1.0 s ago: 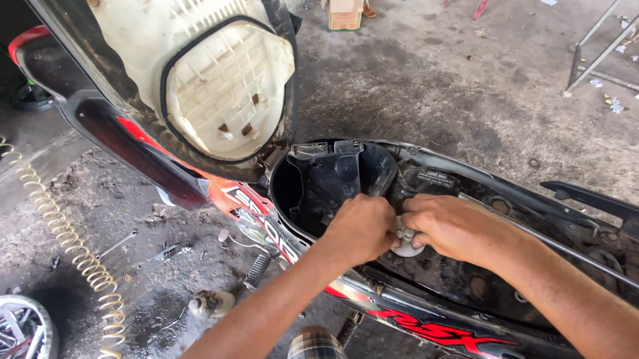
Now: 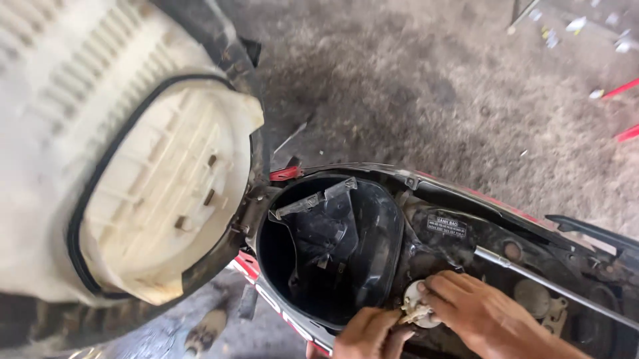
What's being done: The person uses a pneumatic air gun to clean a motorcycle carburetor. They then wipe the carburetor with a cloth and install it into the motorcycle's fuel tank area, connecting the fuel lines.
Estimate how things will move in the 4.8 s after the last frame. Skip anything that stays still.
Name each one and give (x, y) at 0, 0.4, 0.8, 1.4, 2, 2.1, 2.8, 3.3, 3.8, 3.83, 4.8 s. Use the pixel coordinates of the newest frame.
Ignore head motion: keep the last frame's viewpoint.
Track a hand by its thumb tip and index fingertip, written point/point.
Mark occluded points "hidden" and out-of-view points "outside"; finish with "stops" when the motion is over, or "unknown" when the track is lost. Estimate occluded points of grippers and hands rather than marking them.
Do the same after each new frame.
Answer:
round white plastic fuel pump unit: (422, 304) (411, 316) (405, 329) (408, 321) (407, 317) (407, 318) (405, 317) (413, 320) (414, 319) (413, 318) (398, 312)
left hand: (404, 332)/(399, 315) (408, 332)/(403, 336) (405, 334)/(398, 339) (406, 324)/(403, 333) (408, 319)/(406, 331) (409, 322)/(406, 332) outside (419, 349)/(412, 335) (414, 327)/(413, 324) (412, 327)/(412, 324) (395, 325)/(394, 324)
right hand: (443, 316)/(423, 294) (436, 319)/(425, 301) (432, 333)/(417, 308) (427, 320)/(418, 305) (431, 318)/(419, 302) (431, 317)/(422, 304) (431, 321)/(419, 308) (443, 333)/(423, 316) (434, 328)/(427, 320) (433, 326)/(426, 318) (420, 318)/(413, 312)

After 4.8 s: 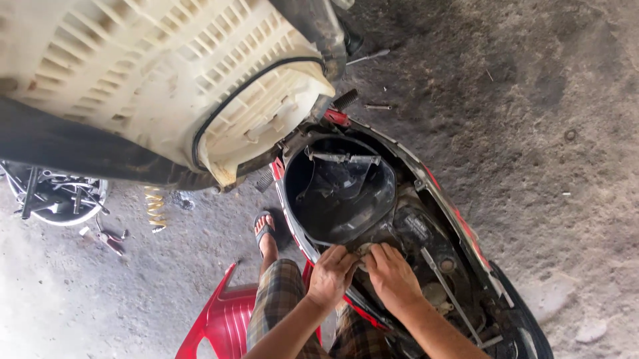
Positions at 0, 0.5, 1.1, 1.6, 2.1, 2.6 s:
left hand: (356, 263)/(355, 262) (332, 262)/(332, 252) (315, 277)/(317, 269) (346, 301)/(348, 290) (337, 302)/(338, 293) (359, 324)/(367, 318)
right hand: (374, 268)/(372, 262) (358, 259)/(364, 248) (391, 265)/(395, 252) (462, 340)/(470, 327) (436, 346)/(432, 330) (428, 334)/(425, 326)

